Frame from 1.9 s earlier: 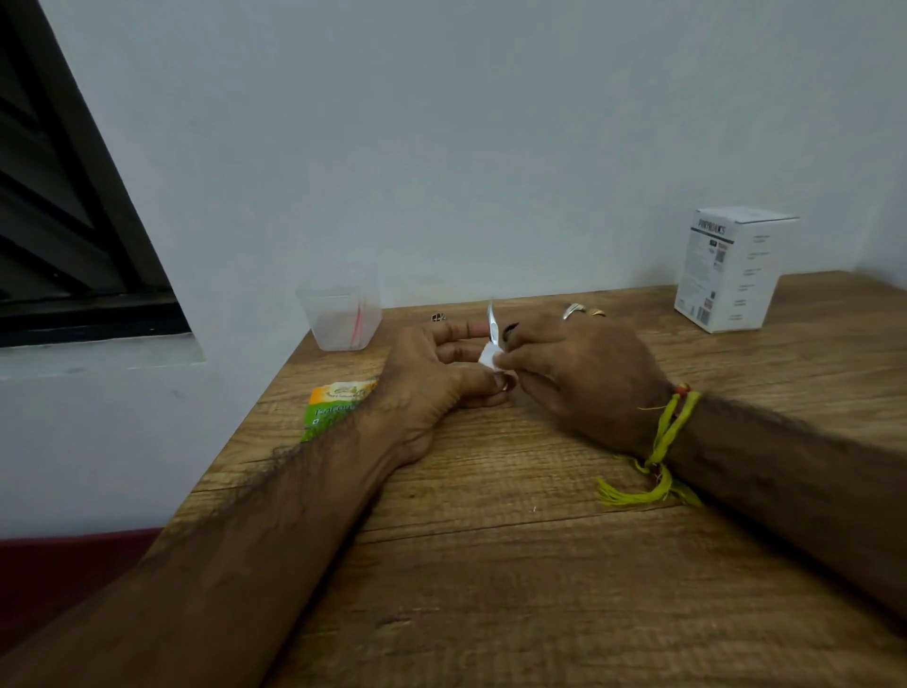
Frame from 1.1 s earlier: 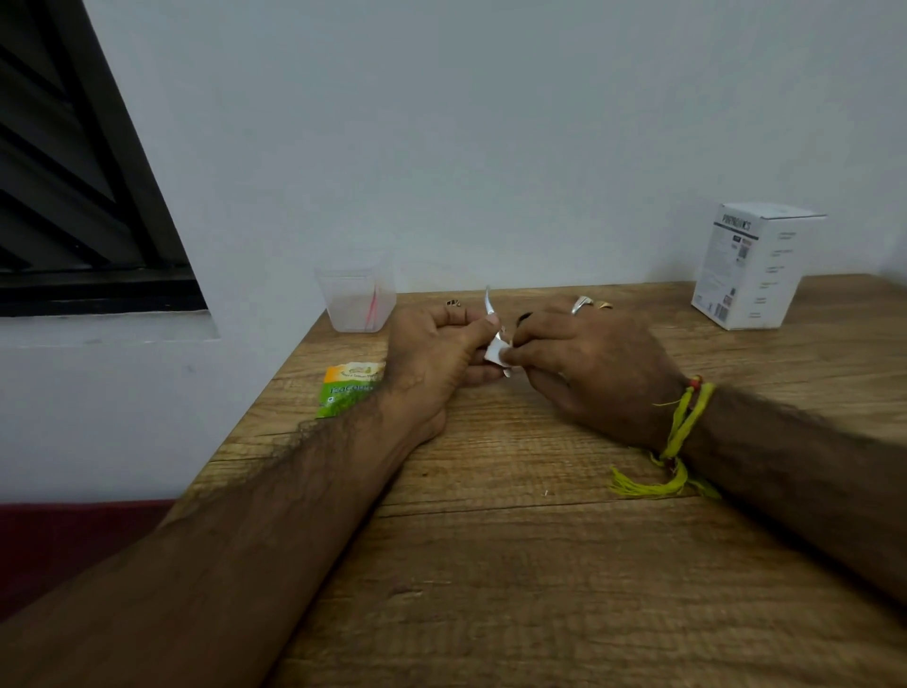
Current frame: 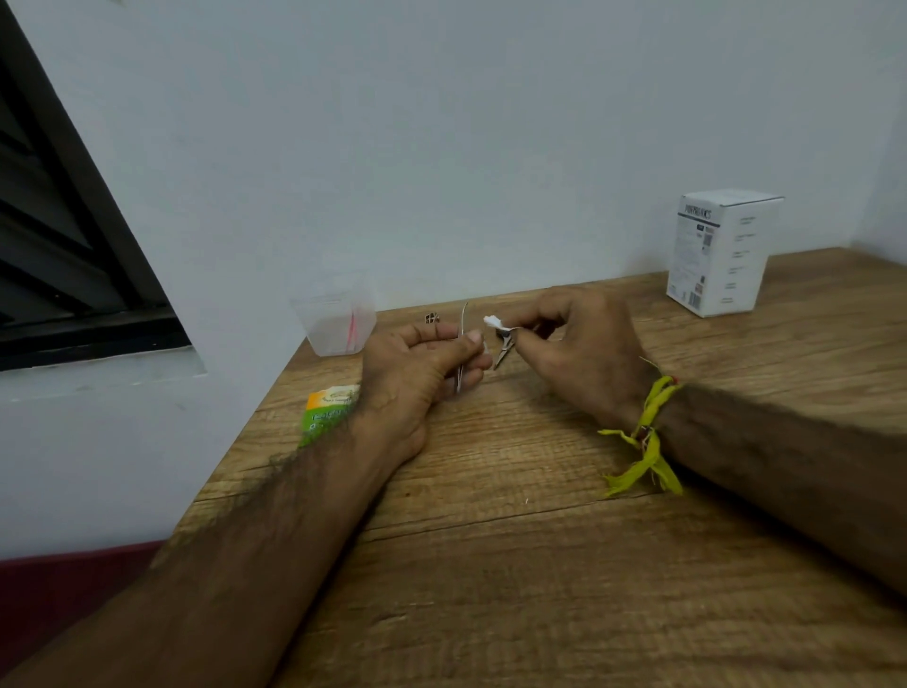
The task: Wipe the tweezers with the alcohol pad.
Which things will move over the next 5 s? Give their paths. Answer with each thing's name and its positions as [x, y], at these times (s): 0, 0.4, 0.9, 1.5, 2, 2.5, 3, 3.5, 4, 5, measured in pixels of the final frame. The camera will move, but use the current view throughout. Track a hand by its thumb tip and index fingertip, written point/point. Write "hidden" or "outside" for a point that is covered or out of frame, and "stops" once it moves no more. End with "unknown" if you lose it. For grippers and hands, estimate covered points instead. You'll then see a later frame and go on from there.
curved metal tweezers: [461, 355] [480, 350] [490, 359] [492, 360] [490, 353] [485, 354] [486, 353] [485, 356] [484, 352] [478, 350]
white alcohol pad: [496, 323] [502, 298] [488, 316] [490, 309] [511, 286] [481, 322] [479, 332] [477, 337] [473, 344] [466, 368]
left hand: [481, 339]/[463, 335] [487, 329]/[477, 315] [501, 350]/[497, 333] [504, 355]/[497, 334] [503, 351]/[496, 333] [507, 361]/[497, 336] [505, 367]/[496, 336] [504, 375]/[496, 338] [470, 346]/[491, 336] [474, 332]/[475, 341]
right hand: [514, 328]/[498, 317] [525, 308]/[518, 301] [510, 327]/[499, 319] [515, 320]/[503, 311] [536, 293]/[526, 285] [509, 336]/[497, 326] [505, 344]/[493, 337] [504, 349]/[491, 345] [508, 355]/[482, 348] [495, 369]/[483, 369]

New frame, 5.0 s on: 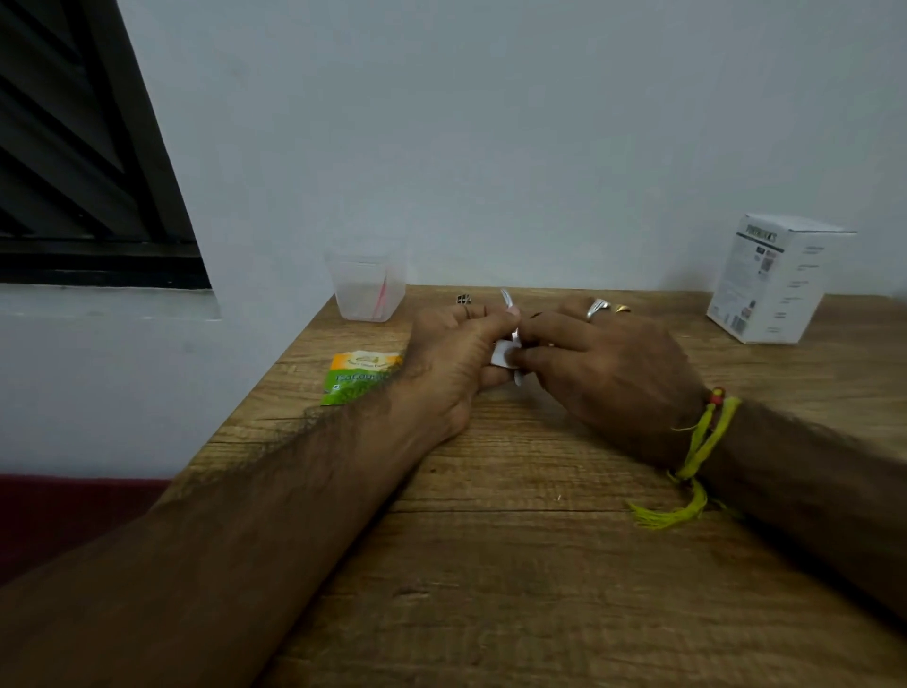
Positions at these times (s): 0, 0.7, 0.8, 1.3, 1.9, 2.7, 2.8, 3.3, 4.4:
curved metal tweezers: [516, 338] [510, 345] [508, 344] [497, 333] [525, 314] [521, 332] [520, 329] [532, 331] [534, 335]
white alcohol pad: [503, 353] [504, 379] [500, 376] [520, 361] [556, 299] [559, 300] [553, 303] [554, 301] [537, 313]
left hand: [516, 318]/[514, 327] [512, 319]/[518, 330] [509, 317]/[515, 328] [501, 308]/[513, 319] [524, 310]/[532, 317] [527, 337]/[526, 327] [526, 336]/[527, 325] [543, 337]/[537, 326] [541, 344]/[531, 326]
right hand: [533, 359]/[520, 357] [533, 392]/[522, 382] [528, 393]/[517, 384] [549, 358]/[534, 348] [561, 305]/[557, 302] [559, 310]/[561, 308] [555, 313]/[558, 311] [554, 307]/[559, 310] [541, 323]/[531, 321]

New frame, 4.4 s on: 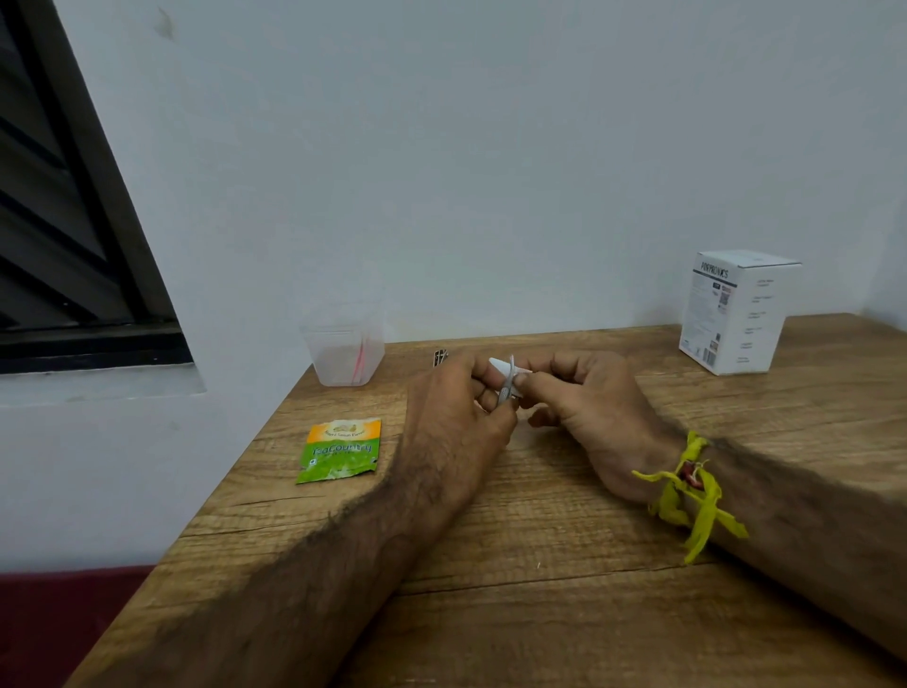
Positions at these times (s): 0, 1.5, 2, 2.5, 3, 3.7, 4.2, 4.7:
curved metal tweezers: [506, 390] [510, 397] [487, 418] [480, 420] [468, 414] [481, 416] [486, 409] [495, 411]
white alcohol pad: [506, 369] [508, 372] [477, 403] [464, 412] [464, 423] [469, 413] [478, 416] [493, 387]
left hand: [514, 399]/[501, 383] [504, 368]/[500, 354] [485, 381]/[488, 370] [470, 386]/[470, 372] [452, 384]/[455, 370] [455, 387]/[452, 374] [458, 382]/[452, 369] [473, 380]/[467, 371]
right hand: [511, 378]/[501, 377] [513, 368]/[510, 381] [487, 387]/[477, 404] [478, 399]/[471, 416] [478, 414]/[474, 427] [483, 405]/[478, 421] [487, 399]/[486, 416] [502, 381]/[488, 395]

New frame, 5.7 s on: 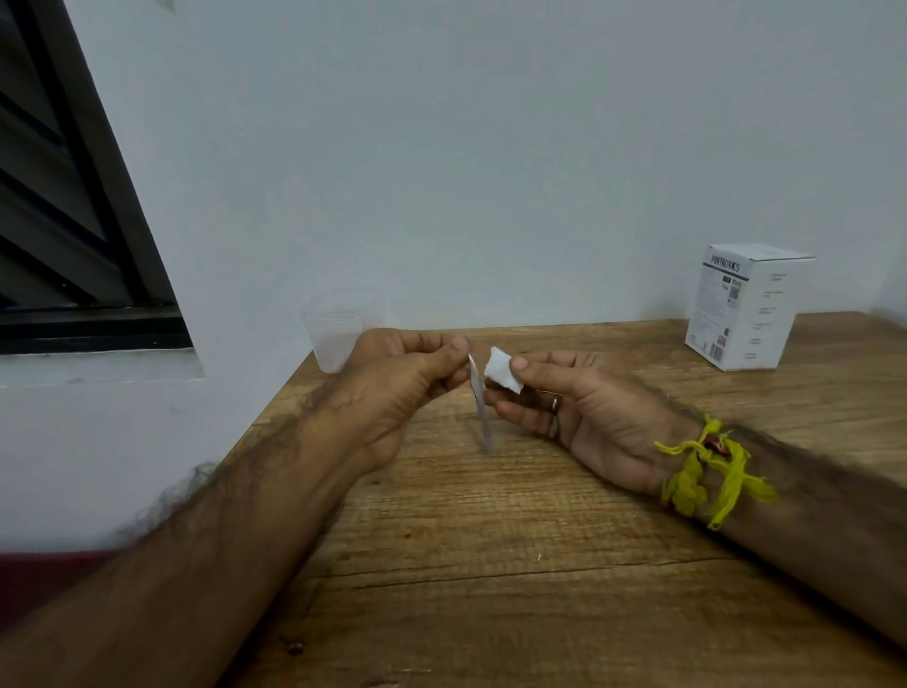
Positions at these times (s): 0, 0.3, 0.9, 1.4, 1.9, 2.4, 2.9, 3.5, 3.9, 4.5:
curved metal tweezers: [479, 397] [482, 362] [486, 360] [502, 386] [500, 390] [500, 393] [500, 394] [514, 392] [504, 401] [493, 421]
white alcohol pad: [502, 369] [489, 391] [488, 388] [533, 341] [521, 351] [504, 353] [505, 357] [506, 361] [495, 369] [481, 399]
left hand: [465, 348]/[466, 350] [464, 332]/[473, 335] [491, 353]/[482, 354] [492, 369]/[490, 356] [494, 379]/[503, 371] [492, 376]/[498, 372] [493, 377]/[497, 373] [491, 380]/[486, 342] [475, 359]/[495, 357] [485, 343]/[475, 373]
right hand: [510, 369]/[491, 378] [501, 387]/[479, 395] [500, 382]/[485, 389] [539, 342]/[535, 346] [523, 350]/[519, 352] [513, 355]/[502, 359] [513, 359]/[504, 364] [506, 365]/[500, 371] [496, 372]/[494, 375] [482, 394]/[487, 403]

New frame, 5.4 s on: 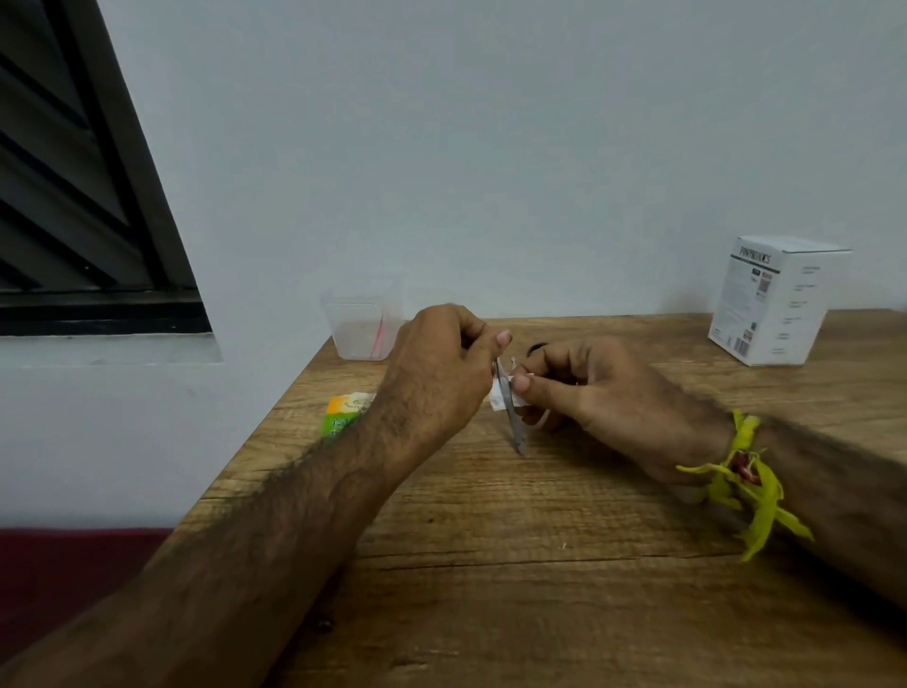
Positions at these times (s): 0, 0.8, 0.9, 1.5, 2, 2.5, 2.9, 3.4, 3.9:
curved metal tweezers: [509, 401] [515, 399] [509, 402] [515, 396] [518, 389] [511, 393] [501, 382] [517, 393] [520, 382]
white alcohol pad: [505, 393] [504, 383] [505, 393] [517, 386] [516, 380] [502, 399] [501, 399] [540, 348] [531, 371]
left hand: [505, 323]/[499, 347] [507, 325]/[503, 343] [503, 324]/[500, 346] [500, 321]/[495, 343] [494, 317]/[489, 339] [493, 317]/[487, 337] [483, 309]/[481, 331] [492, 330]/[500, 351] [488, 324]/[497, 337]
right hand: [510, 379]/[507, 395] [508, 373]/[506, 387] [506, 381]/[505, 395] [514, 380]/[508, 387] [513, 385]/[512, 372] [517, 390]/[519, 391] [512, 398]/[516, 402] [548, 350]/[554, 340] [527, 374]/[519, 351]

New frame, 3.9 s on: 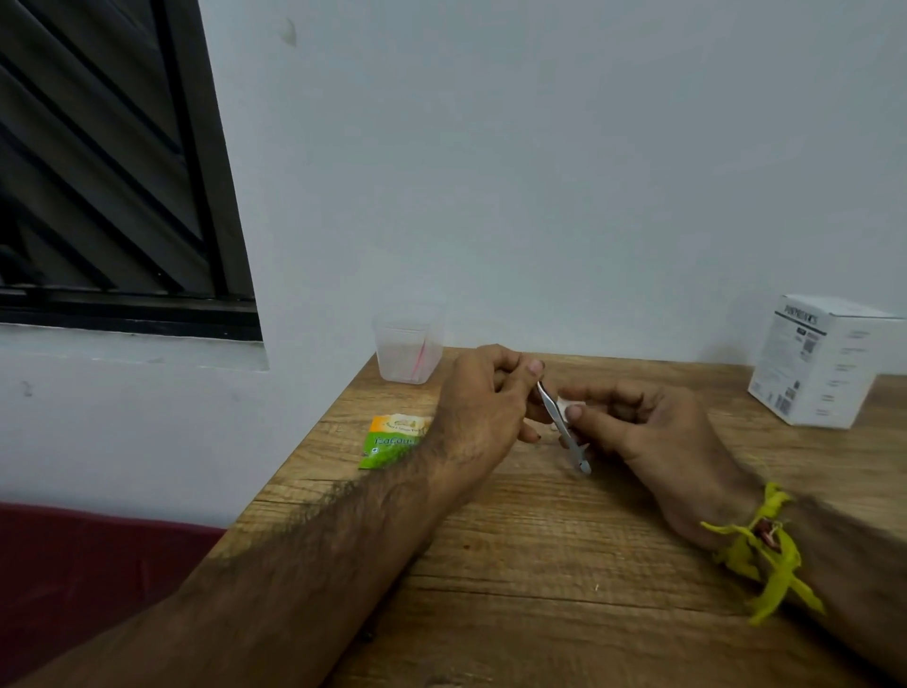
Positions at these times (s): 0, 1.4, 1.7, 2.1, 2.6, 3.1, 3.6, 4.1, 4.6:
curved metal tweezers: [558, 420] [532, 403] [549, 416] [569, 431] [573, 436] [552, 420] [525, 404] [547, 437] [525, 401]
white alcohol pad: [570, 410] [581, 388] [588, 379] [558, 393] [561, 392] [555, 408] [576, 395] [566, 397] [570, 383]
left hand: [532, 361]/[539, 374] [527, 369]/[519, 359] [542, 384]/[550, 383] [558, 400]/[559, 401] [559, 406]/[563, 410] [535, 389]/[534, 391] [510, 377]/[508, 382] [551, 413]/[534, 398] [529, 392]/[536, 384]
right hand: [566, 413]/[559, 390] [583, 398]/[585, 374] [589, 394]/[592, 368] [572, 407]/[564, 392] [573, 406]/[565, 404] [568, 431]/[558, 431] [594, 402]/[580, 395] [580, 409]/[571, 403] [582, 393]/[577, 388]

